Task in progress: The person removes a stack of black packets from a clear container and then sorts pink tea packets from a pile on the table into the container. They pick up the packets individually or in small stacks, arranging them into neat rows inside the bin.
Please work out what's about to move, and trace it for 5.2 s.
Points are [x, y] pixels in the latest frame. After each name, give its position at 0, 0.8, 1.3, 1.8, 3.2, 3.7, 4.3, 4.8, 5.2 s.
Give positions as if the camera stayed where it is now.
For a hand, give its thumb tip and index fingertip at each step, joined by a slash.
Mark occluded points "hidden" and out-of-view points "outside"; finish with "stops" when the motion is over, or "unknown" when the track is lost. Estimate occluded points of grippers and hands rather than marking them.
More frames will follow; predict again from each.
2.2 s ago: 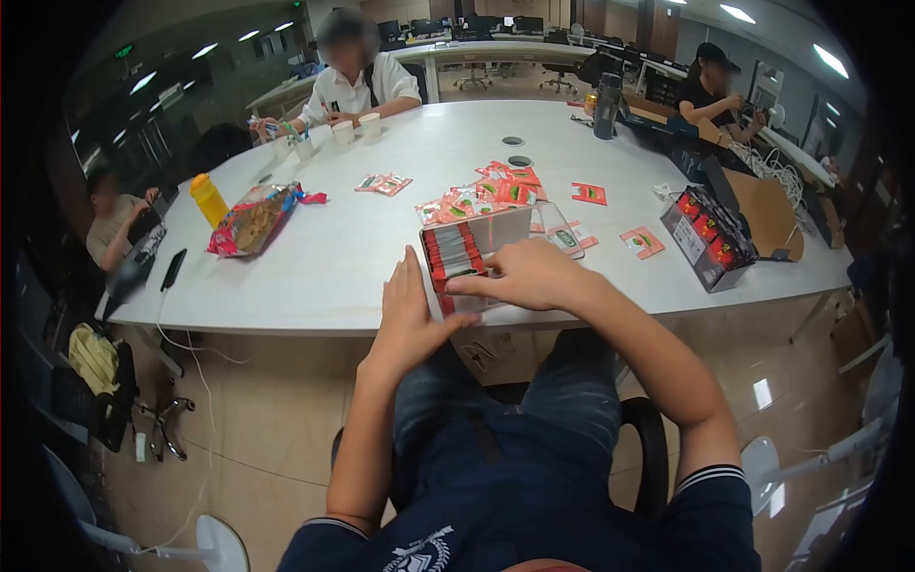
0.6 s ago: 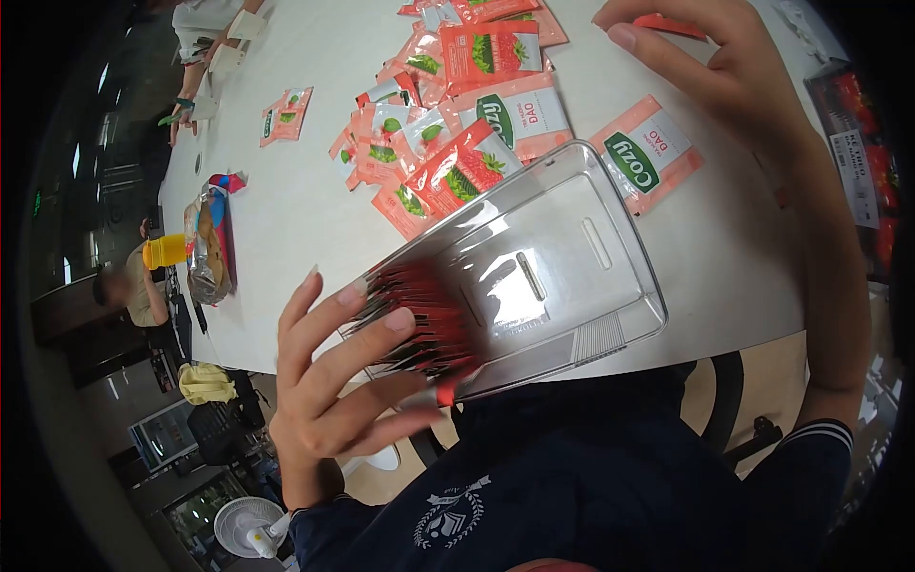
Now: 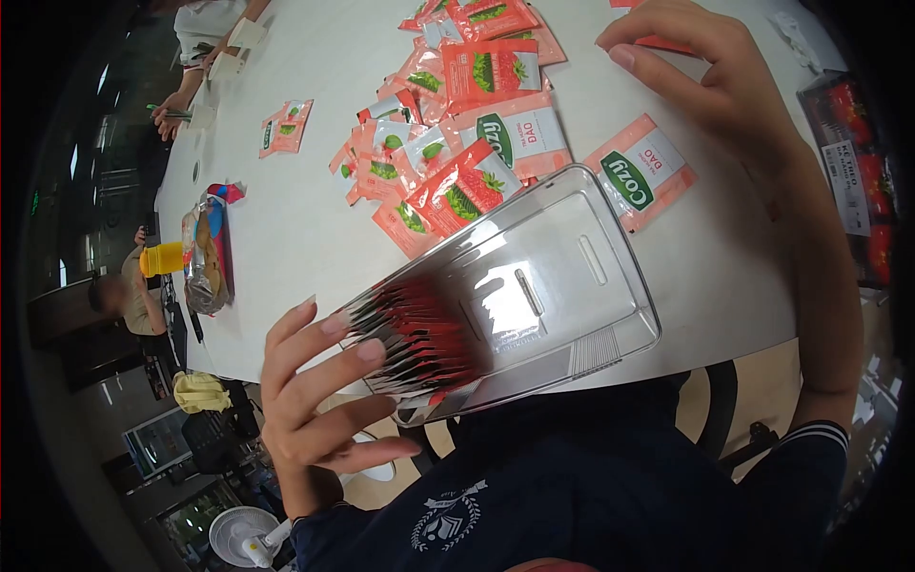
stack of red tea packets: [490, 71] [490, 71] [490, 71] [490, 71] [490, 71] [492, 11] [303, 108] [295, 140] [319, 149]
red strawberry tea packet: hidden hidden hidden hidden hidden hidden [355, 108] [374, 92] [329, 86]
left hand: [421, 451]/[377, 403] [446, 470]/[436, 330] [223, 473]/[307, 254] [217, 398]/[255, 236] [211, 303]/[222, 243] [324, 126]/[293, 82] [284, 151]/[283, 122] [275, 144]/[309, 122] [272, 146]/[336, 106]
right hand: [629, 62]/[617, 53] [636, 40]/[627, 32] [645, 35]/[635, 22] [460, 385]/[444, 336] [282, 132]/[403, 69] [462, 26]/[465, 9] [392, 131]/[390, 91] [401, 74]/[393, 63] [365, 87]/[382, 77]

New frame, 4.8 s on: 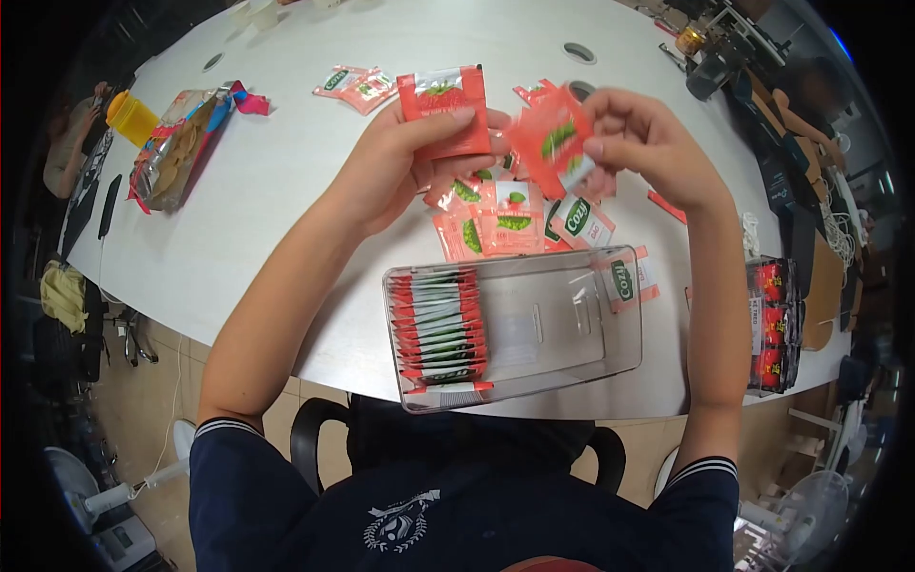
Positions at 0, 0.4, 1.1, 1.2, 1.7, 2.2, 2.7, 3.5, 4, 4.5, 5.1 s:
stack of red tea packets: [443, 112] [462, 135] [447, 126] [430, 112] [448, 114] [416, 124] [421, 130] [384, 104] [389, 91] [281, 93] [293, 96]
red strawberry tea packet: [552, 140] [518, 107] [513, 131] [509, 138] [469, 125] hidden hidden hidden hidden hidden hidden
red strawberry tea packet: hidden hidden hidden hidden [573, 139] [599, 112] [416, 124] [376, 100] hidden hidden hidden
red strawberry tea packet: hidden hidden hidden hidden hidden hidden hidden [521, 76] [402, 69] [279, 91] hidden
left hand: [468, 106]/[478, 113] [478, 108]/[512, 122] [510, 157]/[495, 117] [498, 135]/[480, 99] [463, 92]/[476, 74] [422, 105]/[447, 66] [384, 67]/[448, 67] [353, 59]/[391, 48] [387, 70]/[403, 35] [268, 70]/[267, 55] [266, 69]/[283, 75]
right hand: [588, 150]/[573, 134] [550, 133]/[552, 133] [535, 155]/[534, 142] [530, 166]/[530, 160] [568, 135]/[580, 137] [618, 125]/[608, 105] [450, 126]/[427, 98] [526, 77]/[538, 75] [413, 44]/[424, 45] [338, 27]/[375, 20] [410, 104]/[419, 77]

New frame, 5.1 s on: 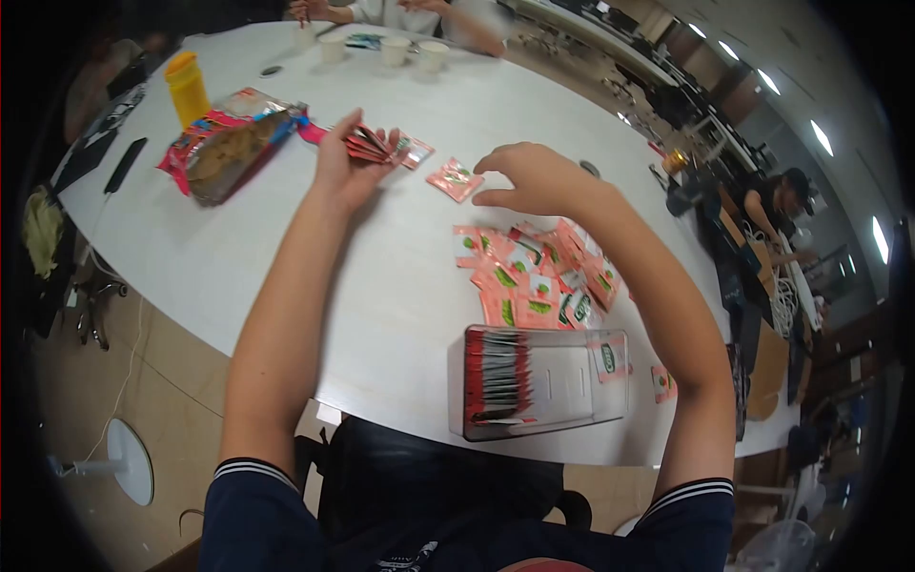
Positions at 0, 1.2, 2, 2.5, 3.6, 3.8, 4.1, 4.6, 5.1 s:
stack of red tea packets: [367, 146] [584, 205] [526, 244] [562, 178] [577, 199] [596, 227] [589, 236] [541, 206] [533, 195]
red strawberry tea packet: hidden hidden [559, 266] [592, 233] [584, 197] hidden hidden hidden hidden
red strawberry tea packet: hidden hidden hidden hidden [624, 278] [613, 260] [606, 237] [551, 203] [537, 194]
left hand: [359, 111]/[368, 124] [596, 205]/[604, 177] [517, 265]/[565, 236] [580, 200]/[588, 166] [610, 208]/[603, 189] [618, 263]/[625, 221] [621, 256]/[618, 240] [549, 200]/[573, 194] [540, 179]/[556, 178]
right hand: [481, 195]/[486, 172] [613, 215]/[610, 211] [569, 268]/[579, 256] [611, 244]/[614, 231] [635, 282]/[628, 267] [628, 271]/[620, 251] [614, 245]/[602, 214] [621, 305]/[612, 274] [588, 334]/[584, 297]

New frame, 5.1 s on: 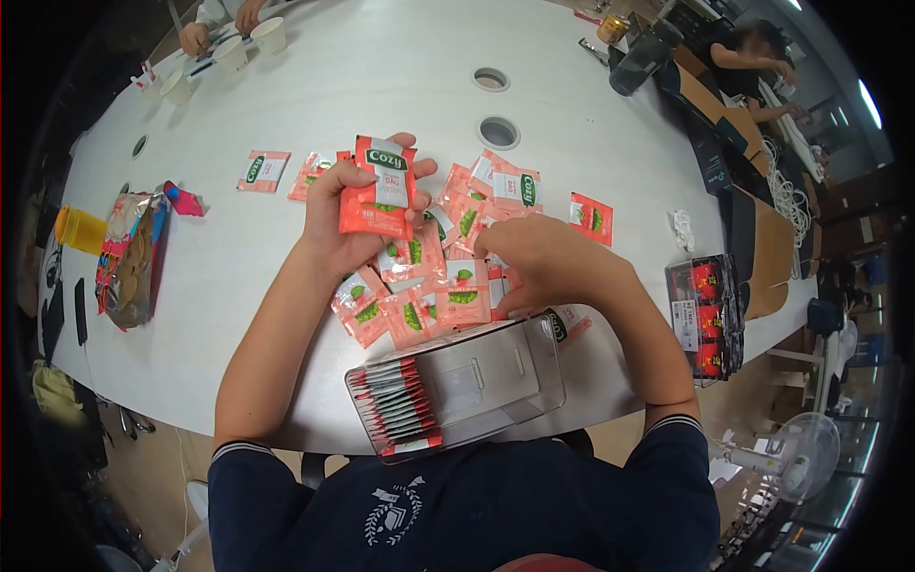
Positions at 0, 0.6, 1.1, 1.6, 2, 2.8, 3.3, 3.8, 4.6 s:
stack of red tea packets: [377, 187] [394, 192] [405, 175] [404, 122] [436, 105] [414, 80] [417, 100] [443, 89] [487, 266]
red strawberry tea packet: [499, 286] [490, 194] [409, 155] [411, 104] hidden hidden hidden hidden hidden
red strawberry tea packet: [590, 217] [596, 218] [600, 218] [630, 165] [479, 62] hidden hidden hidden hidden
left hand: [369, 172]/[409, 140] [398, 171]/[434, 132] [417, 187]/[444, 128] [424, 72]/[435, 51] [441, 46]/[449, 20] [412, 37]/outside [447, 65]/[431, 23] [486, 116]/[419, 10] [544, 349]/[502, 212]
right hand: [515, 306]/[498, 266] [492, 234]/[491, 222] [567, 216]/[577, 190] [633, 176]/[632, 149] [493, 146]/[487, 105] [484, 54]/[476, 20] [483, 117]/[478, 71] [448, 140]/[467, 85] [563, 254]/[538, 208]

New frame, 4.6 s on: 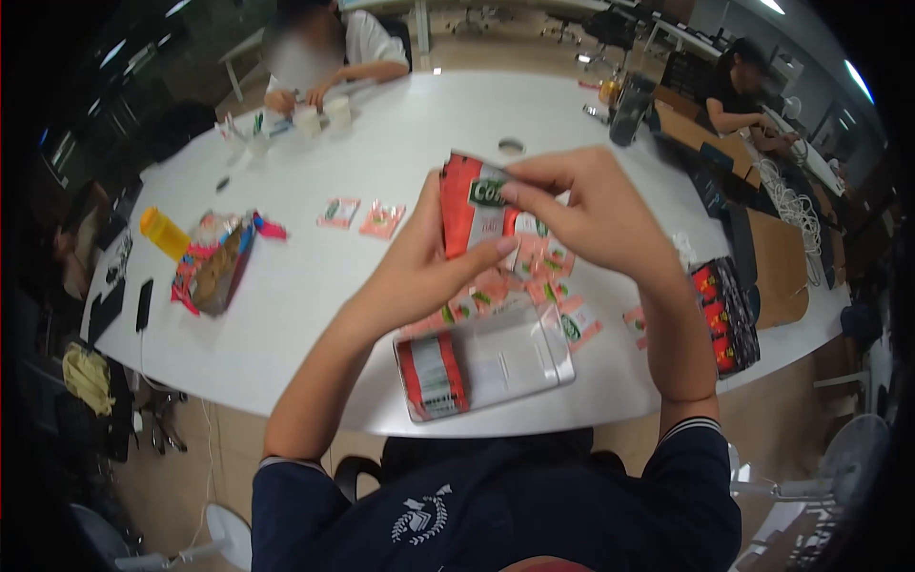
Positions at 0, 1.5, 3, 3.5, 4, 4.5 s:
stack of red tea packets: [478, 209] [476, 352] stops
left hand: [512, 250]/[487, 188] [479, 434]/[478, 413] unknown
right hand: [513, 195]/[503, 181] [492, 378]/[461, 333] [484, 356]/[458, 318] [486, 370]/[448, 315] stops

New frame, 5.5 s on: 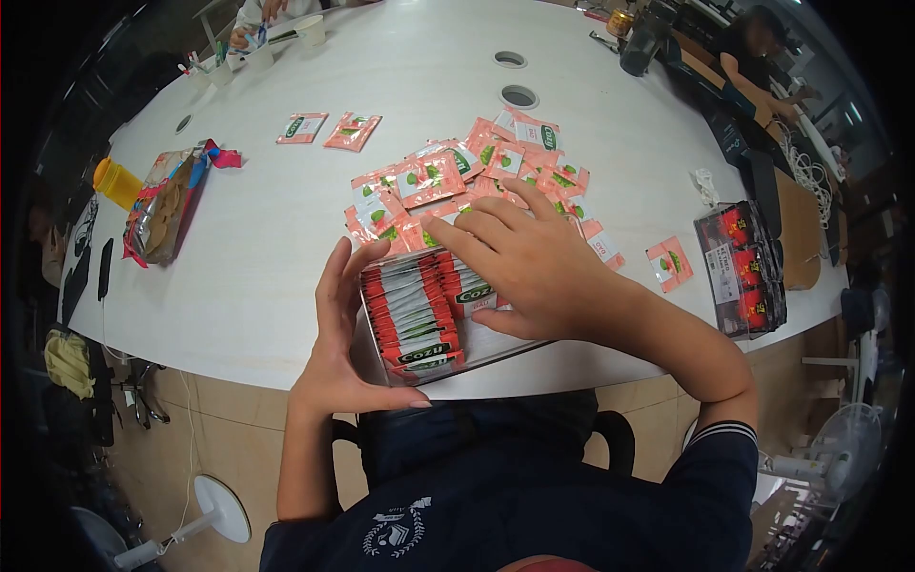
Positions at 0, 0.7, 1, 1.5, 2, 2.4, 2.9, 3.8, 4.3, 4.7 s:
pink Cozy tea packet: [300, 127] [300, 127] [300, 127] [300, 127] [300, 127] [300, 127] [300, 127] [300, 127] [302, 126] [303, 96]
right hand: [478, 304]/[437, 226] [477, 307]/[440, 226] [479, 306]/[440, 226] [478, 300]/[441, 226] [477, 301]/[456, 240] [483, 300]/[444, 231] [481, 311]/[451, 240] [601, 161]/[605, 149] [581, 159]/[586, 152] [589, 133]/[592, 131]

